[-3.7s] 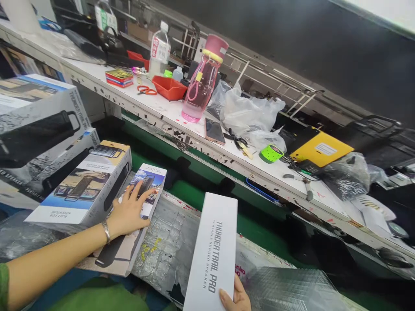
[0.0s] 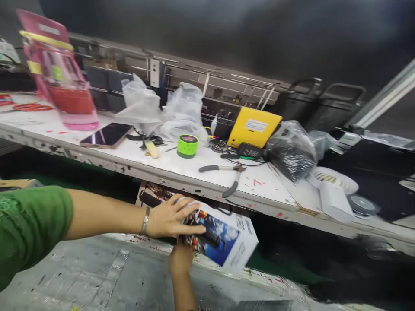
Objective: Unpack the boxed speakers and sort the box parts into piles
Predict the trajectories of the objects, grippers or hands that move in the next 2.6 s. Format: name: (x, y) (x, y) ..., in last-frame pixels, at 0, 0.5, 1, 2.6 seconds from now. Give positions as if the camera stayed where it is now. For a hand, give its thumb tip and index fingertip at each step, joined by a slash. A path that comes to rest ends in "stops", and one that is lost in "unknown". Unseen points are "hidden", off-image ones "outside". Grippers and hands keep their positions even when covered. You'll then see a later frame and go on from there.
printed speaker box lid: (207, 232) (195, 209) (185, 190) (185, 190)
clear plastic insert: hidden hidden outside (153, 279)
right hand: (179, 248)/(178, 236) (176, 258)/(176, 231) outside (169, 285)/(187, 274)

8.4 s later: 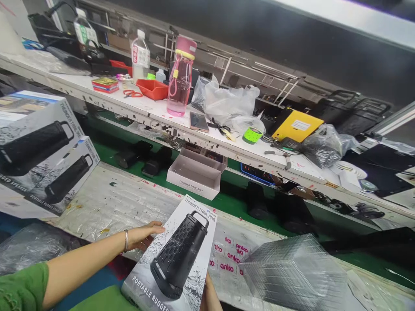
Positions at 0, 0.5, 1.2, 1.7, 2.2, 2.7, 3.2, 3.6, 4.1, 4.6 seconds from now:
printed speaker box lid: (175, 257) (181, 255) (184, 249) (185, 249) (187, 249) (176, 233) (106, 221) (106, 219) (144, 203) hidden
white speaker box base: hidden hidden hidden hidden hidden (207, 279) (194, 238) (199, 233) (205, 227) (221, 230)
left hand: (165, 229)/(164, 228) (167, 234)/(166, 220) (168, 231)/(168, 209) unknown

